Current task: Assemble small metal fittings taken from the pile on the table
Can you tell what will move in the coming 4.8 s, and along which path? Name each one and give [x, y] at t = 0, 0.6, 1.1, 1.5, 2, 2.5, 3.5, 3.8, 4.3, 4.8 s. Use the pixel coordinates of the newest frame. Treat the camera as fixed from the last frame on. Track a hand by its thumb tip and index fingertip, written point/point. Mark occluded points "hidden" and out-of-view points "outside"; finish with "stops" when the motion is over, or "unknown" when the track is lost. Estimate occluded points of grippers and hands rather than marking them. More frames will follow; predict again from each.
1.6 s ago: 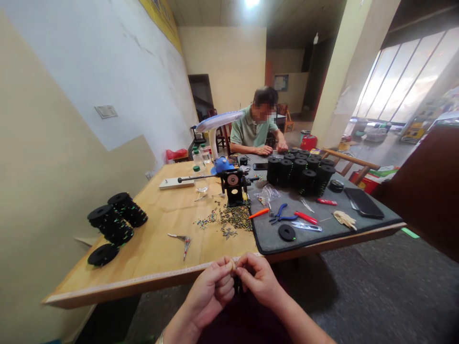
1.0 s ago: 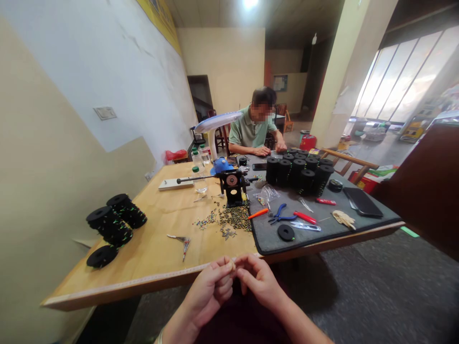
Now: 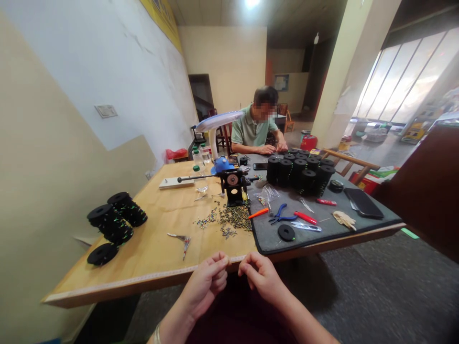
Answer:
thin fishing line with small beads: [235, 264] [228, 251] [211, 250] [198, 261] hidden hidden hidden hidden hidden hidden
left hand: [229, 258]/[223, 266] [211, 253]/[208, 260] [211, 250]/[211, 255] [185, 262]/[184, 270] [185, 291]/[191, 291] [182, 294]/[192, 288] [167, 292]/[179, 282] [165, 290]/[175, 282] [162, 298]/[175, 273] [168, 297]/[180, 271]
right hand: [241, 263]/[243, 273] [248, 245]/[248, 247] [215, 254]/[211, 250] [216, 259]/[215, 263] [202, 264]/[202, 268] [191, 265]/[191, 268] [178, 267]/[179, 268] [178, 266]/[179, 268] [177, 268]/[179, 270] [201, 263]/[199, 268]

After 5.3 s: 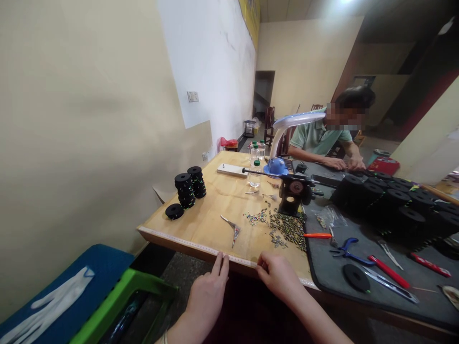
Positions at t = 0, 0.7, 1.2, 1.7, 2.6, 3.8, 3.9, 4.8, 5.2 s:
black foam spool: [356, 277] [356, 277] [356, 277] [359, 279] [315, 275] [290, 257] [294, 269] [302, 292] [298, 296]
thin fishing line with small beads: hidden [253, 263] [263, 264] [263, 264] hidden hidden hidden hidden hidden
left hand: [220, 278]/[227, 258] [222, 267]/[225, 254] [222, 266]/[222, 248] [257, 289]/[259, 270] [300, 284]/[301, 247] [286, 264]/[287, 241] [285, 278]/[293, 253] [289, 303]/[289, 272] [285, 290]/[284, 272]
right hand: [262, 267]/[260, 270] [264, 262]/[262, 262] [341, 269]/[337, 263] [355, 282]/[363, 279] [315, 268]/[302, 255] [292, 280]/[297, 294] [300, 270]/[304, 284] [313, 279]/[300, 286] [299, 289]/[297, 291]

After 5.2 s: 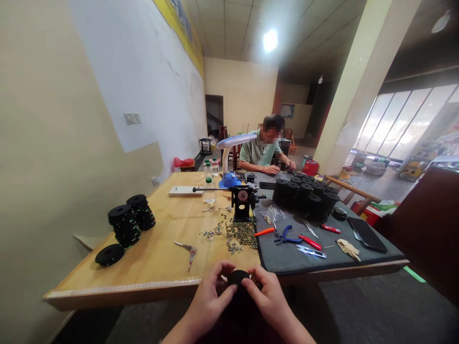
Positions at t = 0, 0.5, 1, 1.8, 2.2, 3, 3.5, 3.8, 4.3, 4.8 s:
black foam spool: [240, 283] [235, 285] [236, 294] [238, 302] [238, 306] [245, 302] [240, 301] [242, 303] [245, 306] [246, 309]
thin fishing line with small beads: hidden [238, 279] [231, 292] hidden hidden hidden [249, 301] [248, 302] [247, 305] hidden
left hand: [234, 285]/[233, 270] [235, 289]/[231, 281] [240, 294]/[234, 287] [238, 297]/[236, 300] [238, 293]/[239, 295] [244, 297]/[242, 292] [239, 291]/[240, 282] [238, 294]/[241, 277] [241, 313]/[245, 288] [245, 310]/[247, 295]
right hand: [244, 278]/[245, 282] [239, 291]/[236, 289] [243, 299]/[238, 297] [242, 309]/[239, 300] [242, 310]/[239, 307] [243, 311]/[240, 309] [253, 293]/[254, 302] [251, 289]/[250, 299] [252, 289]/[252, 298] [250, 295]/[249, 303]

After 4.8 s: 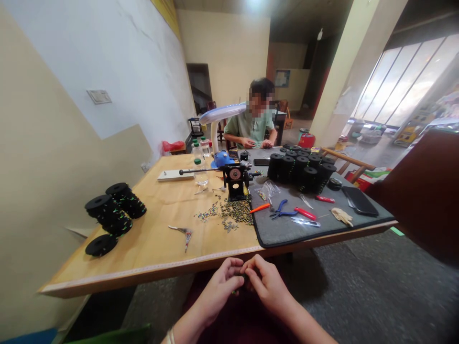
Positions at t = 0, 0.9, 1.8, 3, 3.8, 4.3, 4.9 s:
black foam spool: [243, 280] [241, 276] [229, 284] [204, 284] [192, 270] [196, 275] [195, 277]
small metal fitting: hidden hidden hidden hidden [205, 240] [200, 267] [199, 268]
left hand: [243, 281]/[245, 267] [242, 277]/[234, 277] [229, 276]/[223, 279] [201, 279]/[198, 280] [192, 271]/[187, 277] [199, 271]/[194, 276] [199, 273]/[193, 278]
right hand: [247, 268]/[246, 275] [245, 267]/[246, 275] [254, 237]/[254, 240] [210, 218]/[209, 219] [207, 236]/[209, 241] [198, 265]/[207, 269] [197, 265]/[208, 271]

